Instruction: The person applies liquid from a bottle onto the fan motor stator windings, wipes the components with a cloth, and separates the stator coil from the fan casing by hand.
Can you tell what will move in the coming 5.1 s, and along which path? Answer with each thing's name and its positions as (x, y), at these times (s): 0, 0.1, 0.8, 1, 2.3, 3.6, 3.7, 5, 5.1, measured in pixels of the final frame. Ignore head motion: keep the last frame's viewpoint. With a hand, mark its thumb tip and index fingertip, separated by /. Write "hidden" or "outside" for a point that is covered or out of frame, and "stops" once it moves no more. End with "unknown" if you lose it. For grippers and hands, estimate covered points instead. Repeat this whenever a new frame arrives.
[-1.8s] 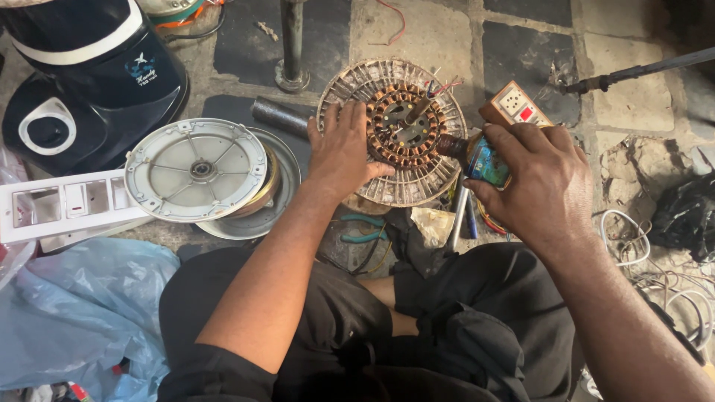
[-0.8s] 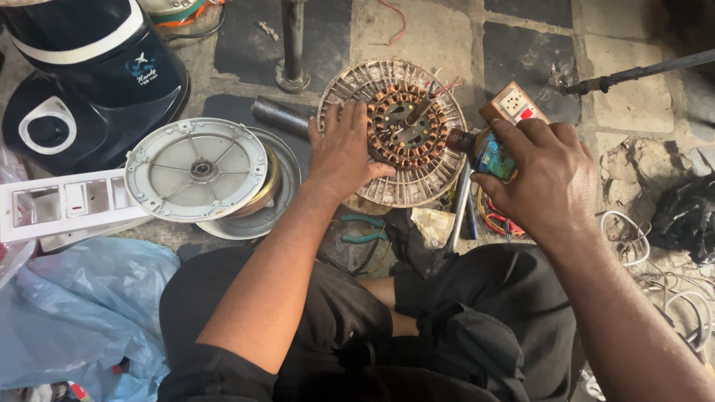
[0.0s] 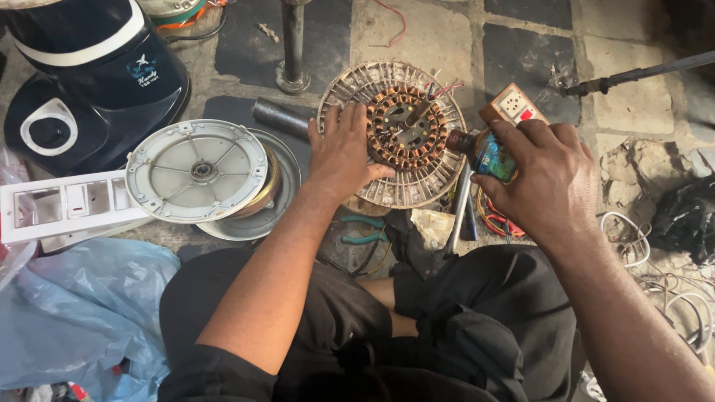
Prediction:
brown bottle with blue-green label: (492, 153) (492, 154) (498, 145) (499, 143) (498, 142) (497, 129) stops
right hand: (475, 184)/(486, 114) (477, 184)/(487, 115) (482, 175)/(496, 116) (483, 173)/(502, 115) (484, 170)/(503, 113) (483, 158)/(504, 102) stops

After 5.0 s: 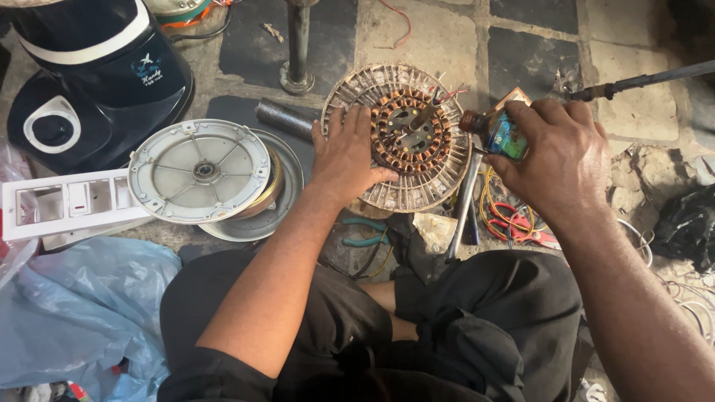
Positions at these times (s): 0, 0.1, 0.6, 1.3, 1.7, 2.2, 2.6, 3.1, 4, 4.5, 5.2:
brown bottle with blue-green label: (504, 133) (504, 133) (501, 122) (499, 121) (499, 121) (498, 116) (493, 109) (492, 109) (489, 110) (491, 110) (499, 136)
right hand: (489, 163)/(512, 106) (490, 162)/(512, 105) (490, 153)/(508, 98) (489, 150)/(507, 95) (489, 150)/(506, 95) (486, 145)/(504, 92) (483, 137)/(496, 87) (479, 138)/(494, 86) (477, 138)/(493, 85) (479, 140)/(495, 84) (483, 167)/(510, 103)

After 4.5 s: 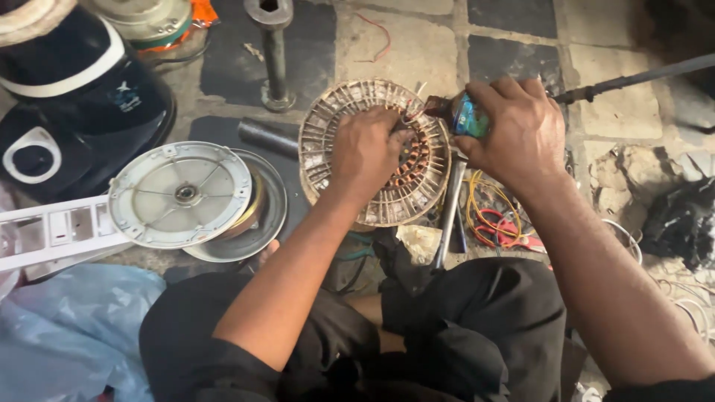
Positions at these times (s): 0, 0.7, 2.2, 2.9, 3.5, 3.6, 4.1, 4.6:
brown bottle with blue-green label: (468, 115) (477, 141) (487, 166) (474, 169) (466, 166) (464, 166) (447, 172) (460, 158)
left hand: (410, 134)/(399, 125) (395, 135)/(402, 112) (387, 192)/(398, 162) (373, 199)/(341, 110) (378, 198)/(342, 109) unknown
right hand: (458, 145)/(471, 89) (463, 173)/(485, 109) (471, 196)/(493, 134) (463, 199)/(477, 140) (454, 198)/(467, 139) (453, 198)/(465, 139) (441, 202)/(447, 147) (446, 189)/(463, 131)

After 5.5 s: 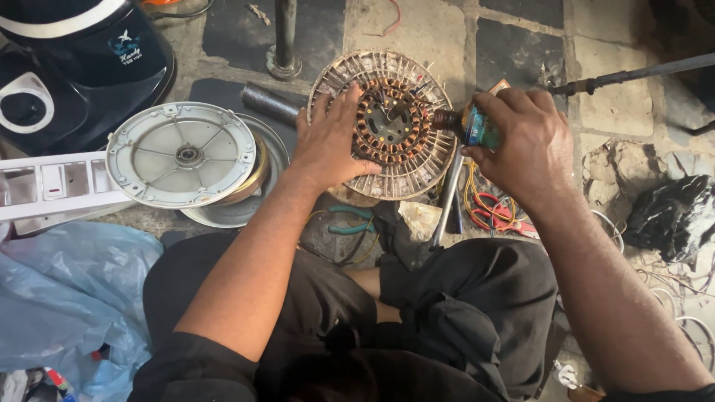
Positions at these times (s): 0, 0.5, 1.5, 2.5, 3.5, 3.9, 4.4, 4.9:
brown bottle with blue-green label: (476, 125) (476, 124) (477, 125) (480, 116) (475, 103) (475, 95) (471, 91) (472, 88)
right hand: (467, 155)/(477, 99) (468, 154)/(477, 98) (469, 156)/(477, 100) (474, 144)/(481, 93) (472, 134)/(477, 80) (469, 122)/(476, 71) (467, 120)/(472, 72) (468, 117)/(473, 62)

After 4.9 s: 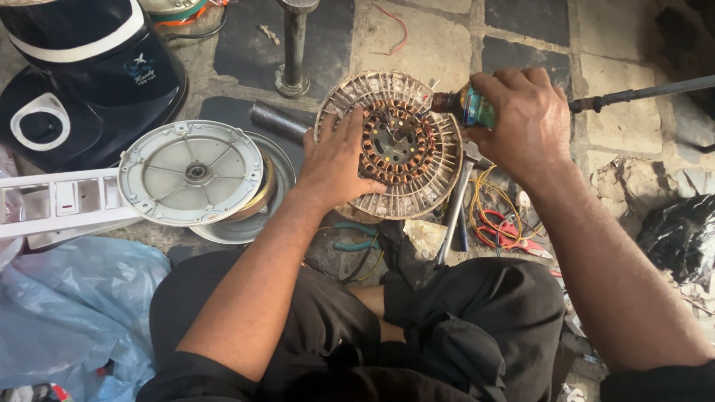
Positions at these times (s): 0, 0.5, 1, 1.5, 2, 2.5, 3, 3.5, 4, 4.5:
brown bottle with blue-green label: (474, 106) (467, 98) (469, 97) (465, 93) (452, 86) (450, 86) (449, 81) (439, 77) stops
right hand: (470, 134)/(475, 82) (463, 123)/(466, 77) (466, 123)/(468, 75) (463, 115)/(465, 71) (451, 110)/(452, 66) (451, 110)/(450, 66) (446, 109)/(448, 60) (440, 106)/(437, 53) stops

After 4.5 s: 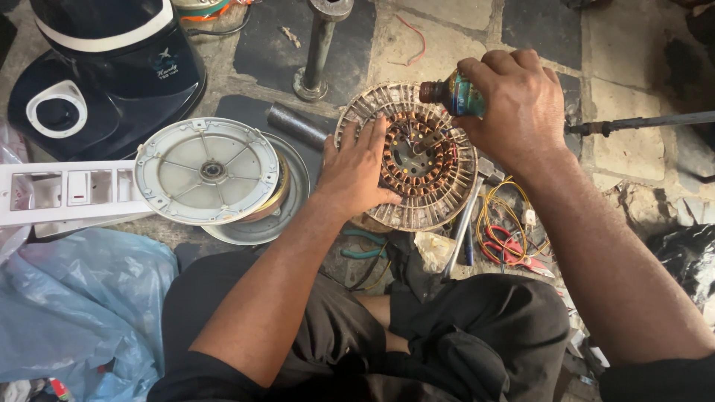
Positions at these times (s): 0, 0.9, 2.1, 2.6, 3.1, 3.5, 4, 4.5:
brown bottle with blue-green label: (463, 94) (454, 90) (455, 88) (446, 92) (446, 91) (449, 93) (456, 92) (463, 92)
left hand: (400, 206)/(376, 114) (398, 206)/(380, 117) (398, 206)/(374, 115) (396, 206)/(363, 118) (397, 206)/(363, 124) stops
right hand: (462, 118)/(463, 70) (455, 119)/(454, 63) (455, 116)/(455, 58) (449, 122)/(446, 60) (449, 124)/(446, 58) (452, 123)/(449, 63) (462, 121)/(457, 60) (464, 124)/(461, 62)

